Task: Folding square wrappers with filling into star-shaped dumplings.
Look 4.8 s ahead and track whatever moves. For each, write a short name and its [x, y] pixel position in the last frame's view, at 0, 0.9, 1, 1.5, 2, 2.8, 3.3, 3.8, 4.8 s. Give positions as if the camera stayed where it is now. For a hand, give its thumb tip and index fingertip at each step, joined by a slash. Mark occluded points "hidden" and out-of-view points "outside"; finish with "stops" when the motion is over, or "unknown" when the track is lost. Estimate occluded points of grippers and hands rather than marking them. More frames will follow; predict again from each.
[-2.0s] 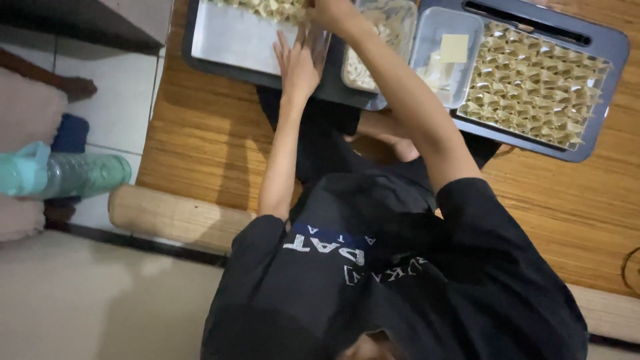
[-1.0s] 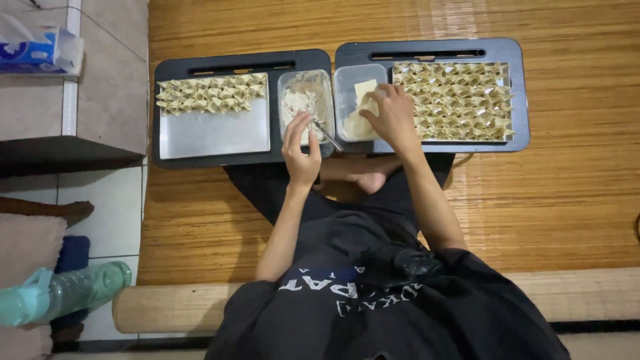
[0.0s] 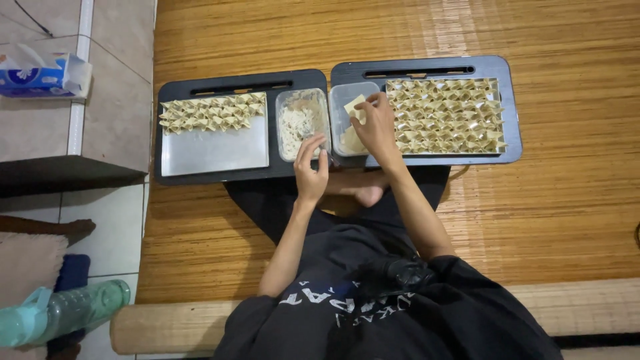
square yellow dumpling wrapper: [355, 107] [323, 130] [319, 136] [298, 145] [299, 145] [302, 147] [301, 147] [300, 147] [301, 126]
metal fork: [320, 148] [320, 148] [320, 148] [320, 148] [318, 143] [316, 108] [314, 110] [312, 112] hidden
left hand: [324, 148]/[328, 137] [305, 135]/[315, 125] [305, 136]/[311, 126] [295, 151]/[289, 139] [295, 151]/[291, 142] [296, 151]/[295, 144] [296, 151]/[295, 143] [297, 151]/[295, 144] [292, 134]/[292, 122]
right hand: [353, 119]/[357, 110] [336, 126]/[331, 125] [329, 135]/[323, 138] [328, 159]/[328, 141] [335, 170]/[332, 159] [330, 103]/[328, 101] unknown

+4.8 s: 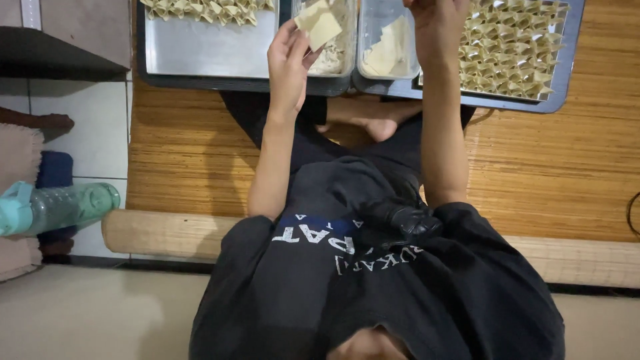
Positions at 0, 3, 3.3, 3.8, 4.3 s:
left hand: [306, 36]/[308, 18] [295, 41]/[293, 21] [306, 36]/[302, 9] [305, 38]/[302, 12] [311, 50]/[294, 2]

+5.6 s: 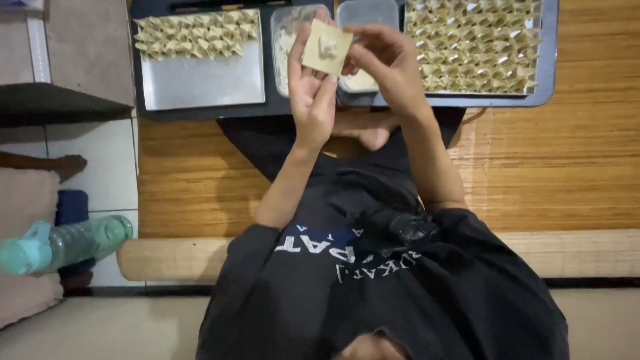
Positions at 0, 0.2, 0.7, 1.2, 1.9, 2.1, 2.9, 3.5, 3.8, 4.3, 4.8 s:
square yellow dumpling wrapper: [327, 47] [332, 41] [340, 66] [331, 70] [330, 70] [330, 70] [334, 68] [334, 64] [338, 65] [342, 64] [338, 59]
left hand: [338, 76]/[308, 31] [343, 76]/[309, 29] [349, 84]/[315, 50] [339, 74]/[318, 53] [330, 74]/[319, 60] [330, 71]/[322, 58] [332, 70]/[328, 58] [329, 68]/[323, 56] [331, 72]/[329, 57] [340, 71]/[336, 59] [341, 65]/[336, 55]
right hand: [351, 53]/[346, 31] [356, 46]/[353, 23] [359, 59]/[352, 49] [344, 78]/[339, 61] [346, 64]/[341, 58] [342, 68]/[339, 57] [340, 66]/[336, 61] [336, 66]/[336, 49] [344, 62]/[343, 52] [343, 66]/[342, 53] [338, 62]/[344, 52]

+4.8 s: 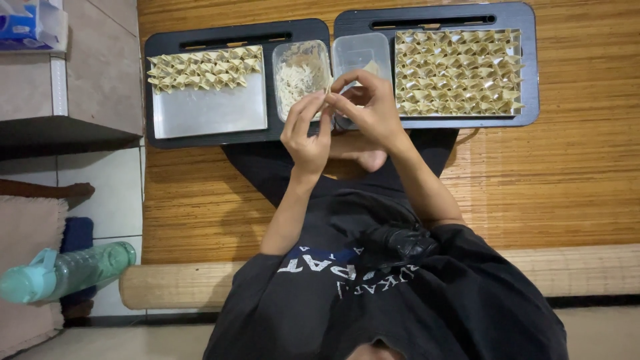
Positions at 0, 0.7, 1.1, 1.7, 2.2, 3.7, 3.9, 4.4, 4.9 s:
square yellow dumpling wrapper: [328, 94] [329, 94] [332, 88] [334, 90] [333, 104] [331, 108] [332, 107] [334, 105] [330, 108]
left hand: [330, 99]/[325, 91] [322, 105]/[320, 95] [314, 103]/[310, 91] [341, 123]/[311, 76] [346, 124]/[314, 87] [334, 111]/[329, 99] stops
right hand: [328, 96]/[334, 88] [332, 97]/[334, 90] [346, 87]/[346, 85] [355, 85]/[352, 84] [349, 96]/[349, 96] [340, 108]/[338, 100] stops

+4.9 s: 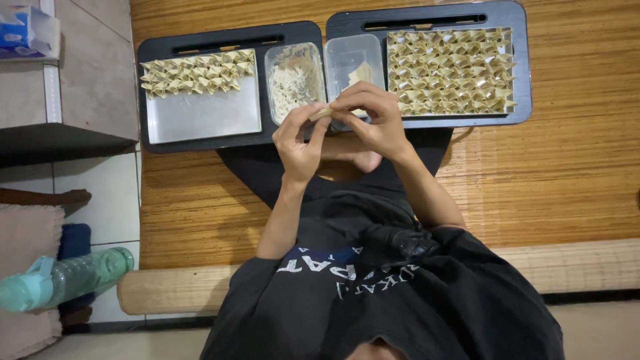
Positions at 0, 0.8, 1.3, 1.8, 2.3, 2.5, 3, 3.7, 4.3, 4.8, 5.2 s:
square yellow dumpling wrapper: [323, 113] [324, 116] [325, 113] [345, 129] [340, 130] [340, 121] [341, 120] [348, 136] [353, 136] stops
left hand: [328, 115]/[321, 102] [328, 114]/[320, 100] [331, 121]/[320, 104] [344, 141]/[332, 122] [329, 136]/[324, 114] [339, 137]/[323, 112] [336, 130]/[322, 116] [348, 137]/[340, 130] [343, 131]/[350, 126] [350, 134]/[349, 121] [349, 138]/[347, 119]
right hand: [335, 110]/[333, 103] [342, 117]/[337, 114] [340, 117]/[338, 108] [352, 141]/[354, 121] [348, 143]/[351, 121] [356, 133]/[354, 113] [359, 128]/[356, 102] [357, 139]/[358, 134] [350, 140]/[355, 126] [355, 132]/[354, 123] [353, 129]/[353, 119]

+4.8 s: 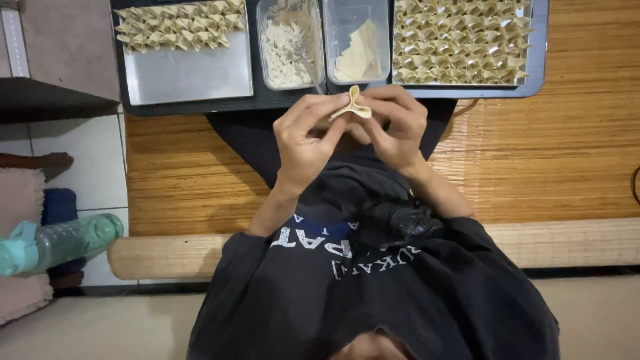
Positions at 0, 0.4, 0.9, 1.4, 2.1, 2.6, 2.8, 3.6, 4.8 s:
square yellow dumpling wrapper: [353, 105] [351, 106] [336, 100] [340, 102] [349, 108] [346, 113] [345, 109] [344, 104] [354, 118]
left hand: [350, 111]/[351, 97] [349, 112]/[347, 90] [341, 106]/[333, 98] [341, 106]/[331, 103] [332, 107]/[336, 98] [336, 114]/[343, 105] [333, 111]/[340, 102] [334, 107]/[339, 95] [353, 119]/[351, 109]
right hand: [356, 107]/[356, 98] [354, 104]/[355, 91] [354, 114]/[355, 113] [357, 105]/[353, 105] [360, 106]/[361, 95] [358, 117]/[358, 99] [367, 104]/[360, 85] [358, 108]/[358, 95] [352, 121]/[357, 109]

